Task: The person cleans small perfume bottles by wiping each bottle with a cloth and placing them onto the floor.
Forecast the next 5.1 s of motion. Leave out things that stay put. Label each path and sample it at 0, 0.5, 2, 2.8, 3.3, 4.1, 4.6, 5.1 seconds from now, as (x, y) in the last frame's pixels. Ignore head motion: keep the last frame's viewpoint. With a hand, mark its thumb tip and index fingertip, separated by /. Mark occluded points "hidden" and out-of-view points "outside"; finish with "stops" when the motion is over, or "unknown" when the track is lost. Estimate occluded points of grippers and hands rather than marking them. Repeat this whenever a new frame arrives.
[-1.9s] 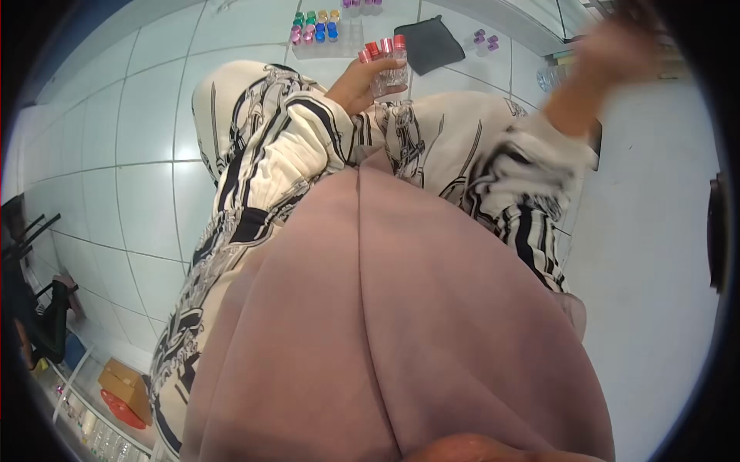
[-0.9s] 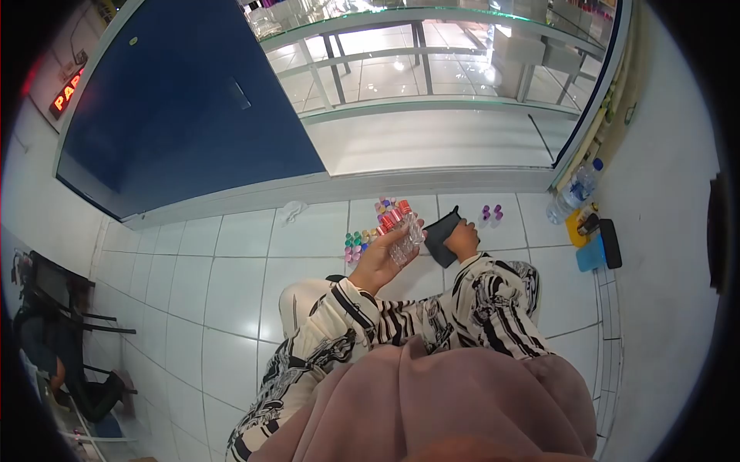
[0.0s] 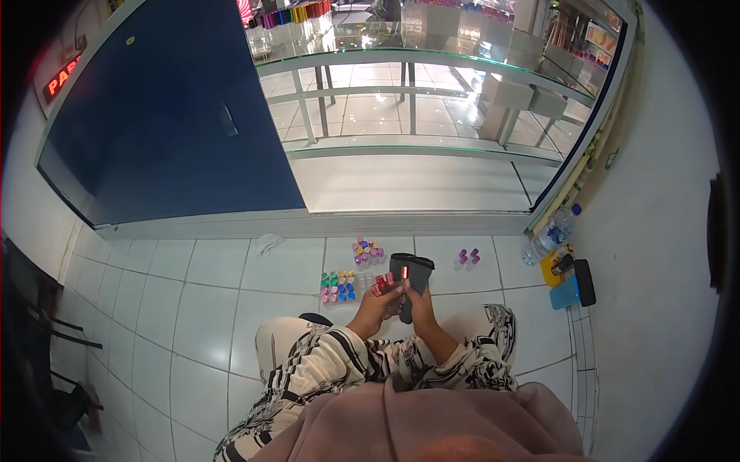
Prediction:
dark grey cloth: (413, 276) (403, 285) (405, 290) (424, 271) (425, 269) (404, 284) (407, 282) (412, 289)
perfume bottle with orange-red cap: (405, 278) (392, 274) (396, 274) (404, 290) (423, 262) (413, 283) (406, 295) (407, 280)
left hand: (399, 288)/(400, 285) (390, 284)/(391, 279) (390, 280)/(392, 282) (401, 288)/(401, 293) (396, 283)/(395, 289) (398, 279)/(390, 273) (410, 297)/(402, 287) (412, 290)/(401, 283)
right hand: (408, 280)/(409, 273) (394, 293)/(392, 285) (403, 286)/(397, 280) (416, 266)/(414, 266) (416, 267)/(414, 265) (406, 268)/(397, 280) (406, 271)/(398, 282) (414, 270)/(401, 277)

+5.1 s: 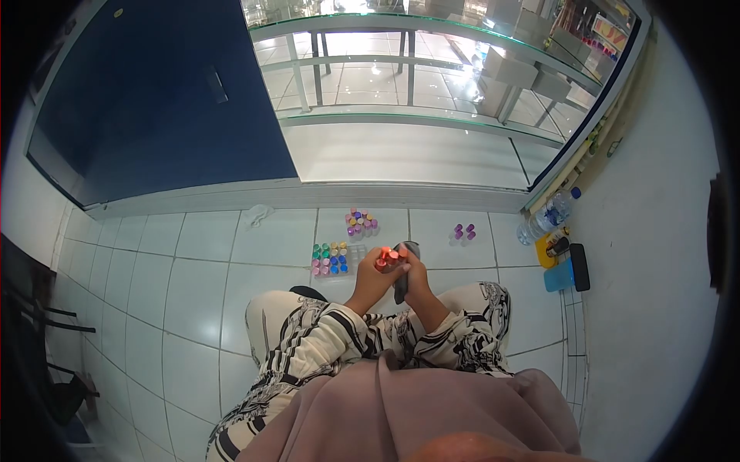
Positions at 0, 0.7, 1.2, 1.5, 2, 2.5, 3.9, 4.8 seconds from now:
dark grey cloth: (407, 263) (417, 245) (436, 244) (416, 242) (413, 249) (405, 247) (427, 243) (407, 249)
bunch of red-capped perfume bottles: (386, 258) (386, 267) (385, 262) (376, 259) (384, 265) (373, 261) (357, 247) (356, 239)
perfume bottle with orange-red cap: (402, 254) (410, 257) (416, 260) (400, 256) (405, 270) (398, 248) (389, 256) (375, 244)
left hand: (407, 264)/(396, 257) (406, 271)/(401, 273) (405, 267)/(405, 266) (396, 262)/(395, 263) (404, 272)/(401, 272) (387, 254)/(390, 258) (379, 246)/(371, 247) (380, 241)/(375, 234)
right hand: (409, 244)/(396, 250) (406, 241)/(406, 245) (441, 228)/(433, 235) (415, 237)/(413, 243) (413, 237)/(407, 245) (402, 247)/(395, 245) (421, 232)/(420, 242) (405, 239)/(400, 246)

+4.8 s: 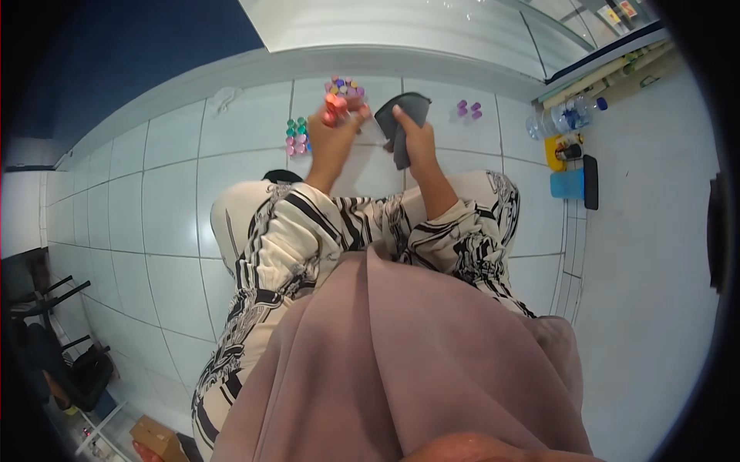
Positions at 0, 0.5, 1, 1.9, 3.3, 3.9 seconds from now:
dark grey cloth: (401, 121) (415, 120) (407, 122) (402, 118) (375, 125) (382, 117)
bunch of red-capped perfume bottles: (334, 109) (300, 90) (326, 99) (333, 97) (349, 103) (355, 111)
perfume bottle with orange-red cap: (360, 114) hidden hidden hidden hidden (329, 117)
left hand: (365, 110)/(359, 102) (323, 97)/(314, 91) (338, 110)/(329, 100) (349, 109)/(335, 102) (366, 99)/(367, 108) (370, 111)/(365, 115)
right hand: (398, 109)/(392, 118) (417, 103)/(402, 112) (408, 107)/(396, 114) (398, 107)/(390, 114) (372, 121)/(366, 119) (374, 117)/(367, 115)

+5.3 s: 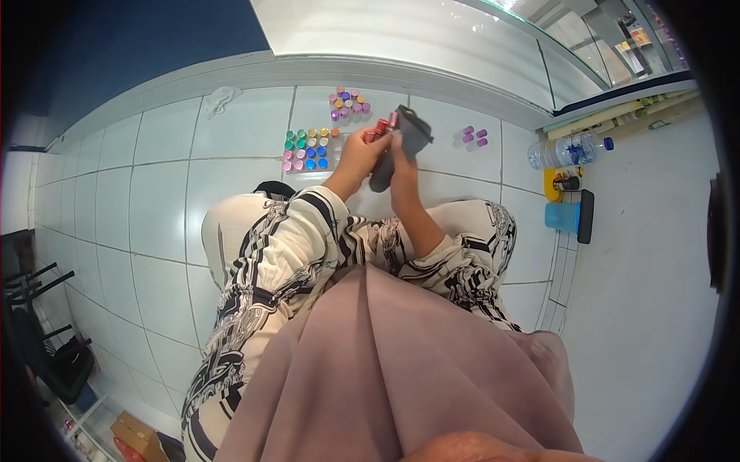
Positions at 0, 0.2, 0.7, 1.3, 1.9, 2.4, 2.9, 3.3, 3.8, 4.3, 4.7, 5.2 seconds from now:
dark grey cloth: (404, 139) (420, 138) (426, 136) (420, 140) (426, 138) (407, 141) (399, 145) (416, 140) (399, 149) (415, 143) (421, 138) (399, 146)
bunch of red-capped perfume bottles: (376, 132) (388, 139) (393, 145) (387, 140) (386, 141) (375, 131) (371, 130) (383, 136) (373, 129) (387, 140) (389, 141) (373, 129)
perfume bottle with pink cap: (391, 125) (405, 136) (411, 142) (407, 135) (410, 146) (400, 136) (395, 133) (405, 144) (398, 127) (408, 142) (410, 142) (398, 128)
left hand: (392, 133)/(390, 136) (404, 139)/(400, 147) (407, 147)/(403, 152) (405, 142)/(403, 144) (405, 142)/(400, 150) (393, 130)/(391, 137) (388, 129)/(387, 137) (400, 139)/(395, 146) (396, 131)/(392, 135) (405, 143)/(400, 150) (406, 142)/(402, 150) (395, 130)/(392, 135)
right hand: (398, 138)/(389, 134) (418, 132)/(399, 134) (427, 132)/(410, 133) (419, 134)/(402, 133) (432, 131)/(413, 132) (412, 136)/(396, 134) (404, 139)/(394, 136) (425, 135)/(409, 133) (401, 141)/(388, 135) (423, 136)/(405, 134) (429, 133)/(409, 133) (402, 139)/(386, 132)

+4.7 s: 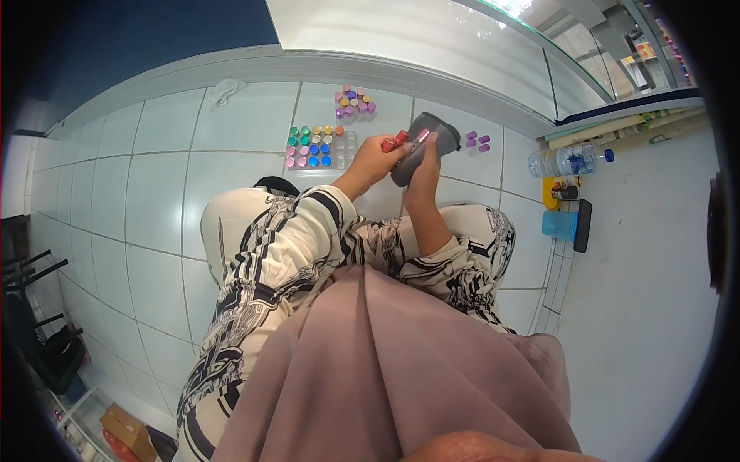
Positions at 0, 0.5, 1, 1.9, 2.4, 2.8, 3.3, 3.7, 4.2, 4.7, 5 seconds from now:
dark grey cloth: (427, 141) (405, 147) (404, 148) (418, 141) (428, 140) (420, 145) (412, 159) (404, 184) (420, 153) (425, 143) (427, 140)
bunch of red-capped perfume bottles: (394, 142) (379, 129) (378, 130) (385, 135) (390, 133) (380, 127) (386, 127) (408, 149) (383, 120) (389, 132) (385, 133)
perfume bottle with pink cap: (415, 144) (405, 129) (407, 131) (416, 132) (430, 125) (413, 129) (413, 136) (428, 148) (404, 136) (411, 143) (400, 150)
left hand: (411, 144)/(407, 151) (402, 132)/(398, 137) (405, 134)/(397, 136) (404, 138)/(395, 149) (406, 135)/(391, 146) (403, 129)/(393, 139) (413, 136)/(411, 128) (425, 165)/(422, 147) (403, 126)/(398, 121) (414, 133)/(408, 145) (412, 135)/(401, 147)
right hand: (435, 136)/(415, 135) (409, 140)/(393, 133) (408, 141)/(391, 134) (409, 140)/(407, 136) (424, 133)/(423, 129) (411, 136)/(407, 134) (430, 133)/(412, 133) (442, 140)/(416, 141) (449, 138)/(421, 139) (446, 131)/(419, 132) (422, 134)/(416, 132)

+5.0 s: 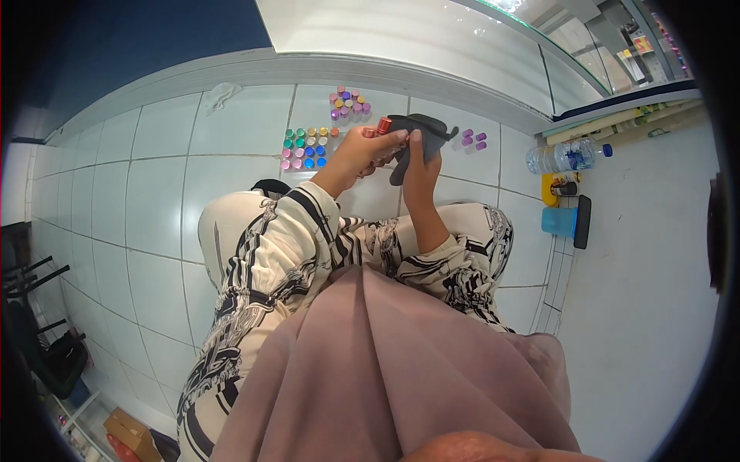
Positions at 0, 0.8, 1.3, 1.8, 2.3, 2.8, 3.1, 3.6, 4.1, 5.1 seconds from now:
dark grey cloth: (421, 139) (405, 140) (409, 151) (407, 146) (406, 164) (399, 164) (394, 163) (375, 144) (366, 137) (378, 141)
bunch of red-capped perfume bottles: (377, 133) (378, 149) (386, 148) (364, 128) (377, 133) (343, 106) (325, 116) (289, 114) (295, 108) (323, 105)
perfume bottle with pink cap: (393, 150) (386, 171) (394, 168) (385, 137) (402, 139) (387, 141) (374, 139) (350, 138) (345, 139) (344, 142)
left hand: (405, 134)/(394, 147) (400, 152)/(391, 160) (410, 154)/(403, 156) (386, 123)/(383, 136) (404, 136)/(391, 142) (359, 108)/(355, 114) (324, 90)/(342, 92) (276, 87)/(302, 84) (283, 89)/(306, 83) (322, 88)/(336, 94)
right hand: (416, 133)/(409, 131) (398, 132)/(399, 156) (427, 126)/(406, 138) (405, 138)/(409, 129) (410, 136)/(404, 137) (406, 129)/(404, 131) (390, 133)/(391, 133) (361, 131)/(368, 125) (352, 135)/(358, 126) (369, 122)/(381, 113)

